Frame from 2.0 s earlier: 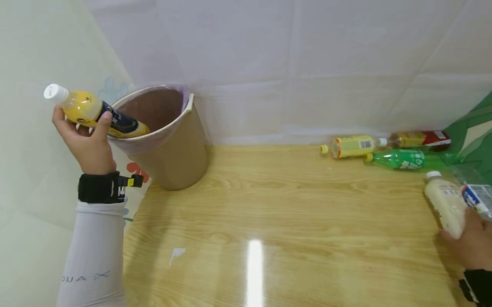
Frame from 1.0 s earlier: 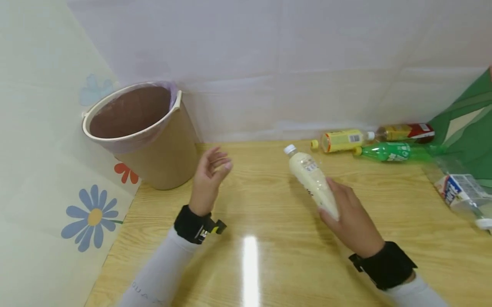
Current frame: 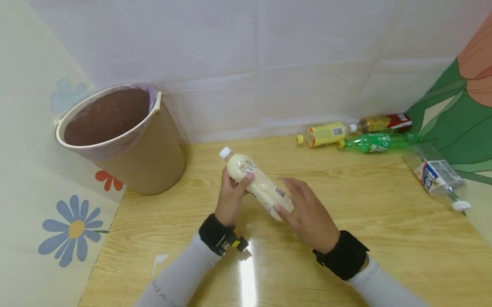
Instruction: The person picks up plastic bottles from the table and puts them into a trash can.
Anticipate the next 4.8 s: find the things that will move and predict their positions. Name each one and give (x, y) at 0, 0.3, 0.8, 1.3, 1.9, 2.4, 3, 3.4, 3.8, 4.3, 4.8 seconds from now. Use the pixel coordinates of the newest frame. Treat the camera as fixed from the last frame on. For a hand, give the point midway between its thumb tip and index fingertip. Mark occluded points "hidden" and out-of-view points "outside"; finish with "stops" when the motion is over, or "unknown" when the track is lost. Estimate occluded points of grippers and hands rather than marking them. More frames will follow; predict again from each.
cream-colored bottle with white cap: (258, 185) (240, 172) (167, 136) (50, 112) (59, 116) hidden hidden hidden hidden hidden hidden
clear bottle with blue and white label: (437, 175) (437, 175) (437, 175) (434, 171) (408, 168) (379, 164) (299, 180) (270, 190) (267, 195) (245, 178) (153, 123)
left hand: (255, 168) (236, 156) (158, 124) (32, 101) (47, 104) (98, 117) (233, 166) (264, 179) (263, 179) (238, 164) (153, 120)
right hand: (290, 193) (327, 176) (423, 165) (456, 173) unknown

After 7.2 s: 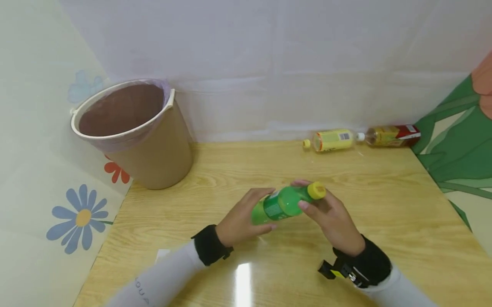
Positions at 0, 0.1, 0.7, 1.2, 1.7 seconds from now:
green soda bottle with yellow cap: hidden (282, 206) (275, 196) (206, 134) (50, 68)

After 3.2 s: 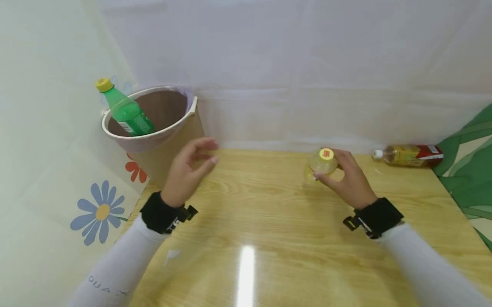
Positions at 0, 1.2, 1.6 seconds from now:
yellow-label bottle with yellow cap: hidden (287, 208) (270, 185)

